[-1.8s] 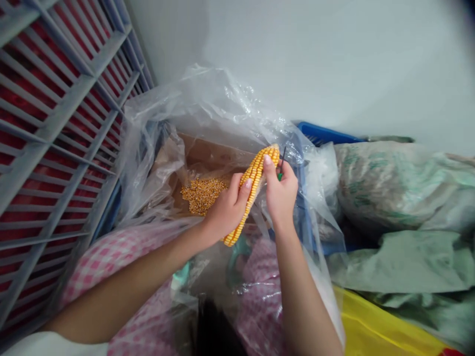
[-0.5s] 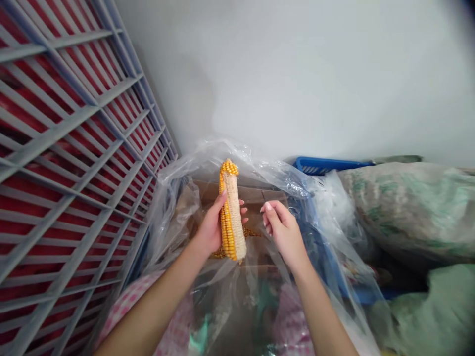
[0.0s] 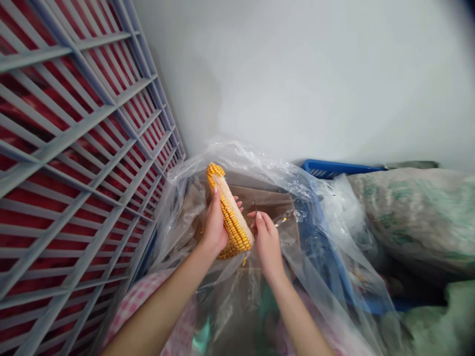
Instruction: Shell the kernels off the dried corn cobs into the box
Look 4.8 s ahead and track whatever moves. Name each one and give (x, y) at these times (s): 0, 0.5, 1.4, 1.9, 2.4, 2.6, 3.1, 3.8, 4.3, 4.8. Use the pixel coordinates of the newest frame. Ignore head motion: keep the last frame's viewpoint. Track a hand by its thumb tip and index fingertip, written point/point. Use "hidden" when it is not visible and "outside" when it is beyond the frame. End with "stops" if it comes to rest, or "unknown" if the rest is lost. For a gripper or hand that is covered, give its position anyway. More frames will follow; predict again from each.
partly shelled yellow corn cob: (230, 211) (244, 222) (237, 217) (243, 218) (236, 214) (237, 212) (246, 217) (249, 230) (222, 206) (221, 198)
small green-handled screwdriver: (257, 215) (254, 219) (249, 227) (253, 225) hidden hidden hidden hidden (259, 238) (250, 241)
left hand: (216, 189)/(233, 194) (238, 195)/(252, 204) (247, 204)/(245, 206) (252, 209)/(248, 212) (215, 191)/(238, 196) (216, 191)/(238, 198) (239, 191)/(251, 201) (244, 196)/(260, 204) (206, 178)/(223, 187) (208, 176)/(223, 181)
right hand: (256, 215)/(248, 216) (254, 214)/(252, 218) (254, 220)/(238, 238) (252, 223)/(244, 237) (255, 221)/(244, 240) (254, 221)/(245, 241) (258, 222)/(242, 229) (253, 223)/(246, 224) (262, 237)/(260, 245) (255, 250)/(250, 247)

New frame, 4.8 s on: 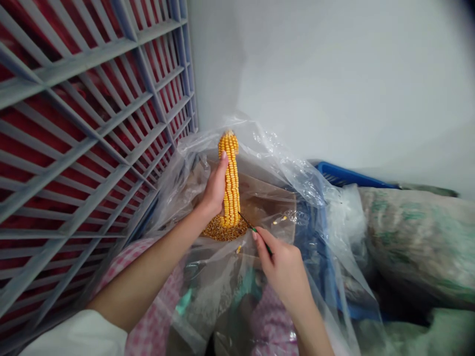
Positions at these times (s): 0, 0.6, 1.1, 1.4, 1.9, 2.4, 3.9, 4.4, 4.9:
partly shelled yellow corn cob: (230, 179) (229, 189) (230, 186) (230, 190) (227, 183) (222, 167) (227, 176) (222, 166) (226, 170)
left hand: (222, 152)/(235, 162) (219, 156)/(234, 173) (219, 154)/(236, 169) (219, 157)/(236, 173) (210, 153)/(231, 168) (199, 141)/(230, 159) (206, 149)/(231, 166) (199, 141)/(229, 159) (203, 144)/(233, 162)
right hand: (256, 237)/(250, 233) (254, 240)/(248, 232) (250, 232)/(241, 246) (245, 231)/(239, 247) (252, 228)/(253, 249) (248, 233)/(249, 255) (247, 230)/(246, 250) (257, 232)/(259, 254) (250, 231)/(251, 252)

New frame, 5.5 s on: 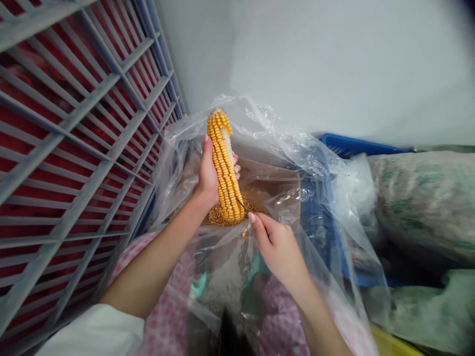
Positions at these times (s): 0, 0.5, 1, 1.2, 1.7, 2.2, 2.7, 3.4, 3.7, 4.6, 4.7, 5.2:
partly shelled yellow corn cob: (226, 166) (232, 169) (229, 171) (237, 167) (229, 175) (227, 168) (227, 170) (226, 160) (226, 169) (236, 173) (236, 175) (231, 179)
small green-handled screwdriver: (247, 211) (247, 213) (247, 207) (248, 210) (247, 210) (250, 208) (247, 209) (249, 205) (257, 209) (252, 206) stops
left hand: (203, 134)/(233, 155) (215, 140)/(237, 156) (210, 142)/(234, 155) (223, 143)/(243, 157) (211, 147)/(234, 157) (206, 141)/(233, 152) (213, 143)/(234, 154) (209, 133)/(225, 144) (203, 133)/(228, 145) (228, 147)/(241, 157) (229, 150)/(241, 158) (220, 149)/(233, 159)
right hand: (252, 216)/(260, 237) (250, 216)/(255, 239) (249, 213)/(256, 234) (251, 215)/(258, 236) (249, 213)/(252, 233) (252, 213)/(250, 236) (252, 209)/(254, 235) (254, 206)/(261, 234) (260, 208)/(272, 238) (255, 203)/(265, 234) (254, 205)/(256, 236) (251, 204)/(252, 229)

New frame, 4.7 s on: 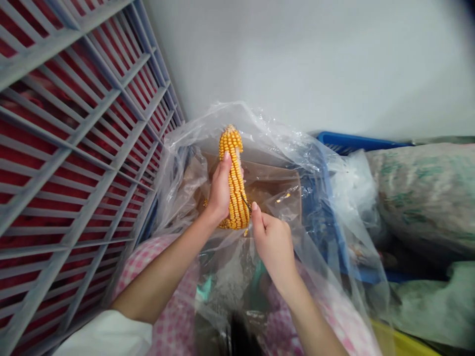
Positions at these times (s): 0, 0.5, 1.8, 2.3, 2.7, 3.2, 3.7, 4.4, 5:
partly shelled yellow corn cob: (235, 178) (230, 182) hidden hidden hidden (246, 197) (242, 195) (245, 195) (241, 188)
small green-handled screwdriver: (249, 209) (248, 206) (251, 208) (259, 204) (254, 201) (256, 206) (252, 201) (253, 200) (252, 212)
right hand: (253, 207)/(257, 237) (250, 206)/(253, 230) (253, 207)/(251, 228) (262, 203)/(264, 230) (259, 201)/(260, 229) (259, 205)/(254, 225) (255, 201)/(254, 221) (255, 202)/(255, 223) (268, 192)/(246, 201)

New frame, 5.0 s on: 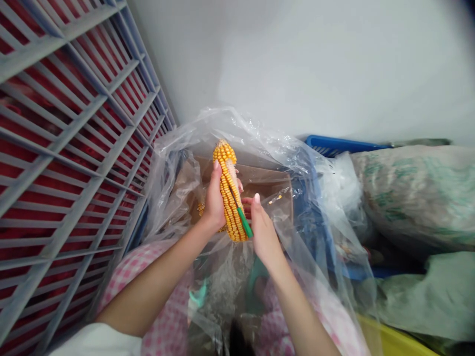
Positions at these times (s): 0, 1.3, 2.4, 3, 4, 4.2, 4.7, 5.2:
partly shelled yellow corn cob: (231, 192) hidden (223, 183) (222, 185) (197, 171) (195, 169) (201, 170) (208, 183)
small green-handled screwdriver: (242, 216) (241, 194) (241, 203) (238, 207) (245, 213) (239, 212) stops
right hand: (257, 195)/(237, 205) (244, 199)/(239, 206) (243, 204)/(246, 216) (240, 209)/(240, 222) (250, 214)/(250, 229) (244, 215)/(245, 232) (239, 217)/(239, 235) (241, 219)/(240, 234)

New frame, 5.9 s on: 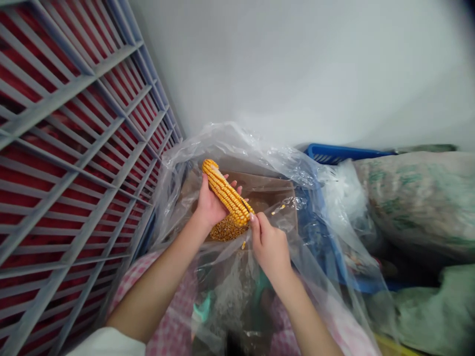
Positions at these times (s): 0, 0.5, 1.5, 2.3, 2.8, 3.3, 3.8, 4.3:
partly shelled yellow corn cob: (227, 194) (215, 185) (213, 184) (211, 181) (214, 182) (216, 181) (217, 181) (214, 177)
small green-handled screwdriver: (250, 216) (263, 202) (250, 210) (250, 219) (247, 217) stops
left hand: (206, 173)/(227, 177) (191, 165)/(213, 168) (193, 165)/(214, 169) (194, 161)/(213, 167) (197, 160)/(216, 168) (202, 160)/(220, 168) (207, 161)/(224, 170) (203, 159)/(220, 167)
right hand: (253, 218)/(251, 227) (263, 209)/(254, 211) (238, 210)/(235, 219) (243, 209)/(240, 220) (239, 216)/(238, 218) (238, 216)/(239, 220) (237, 215)/(240, 222) (240, 211)/(239, 221)

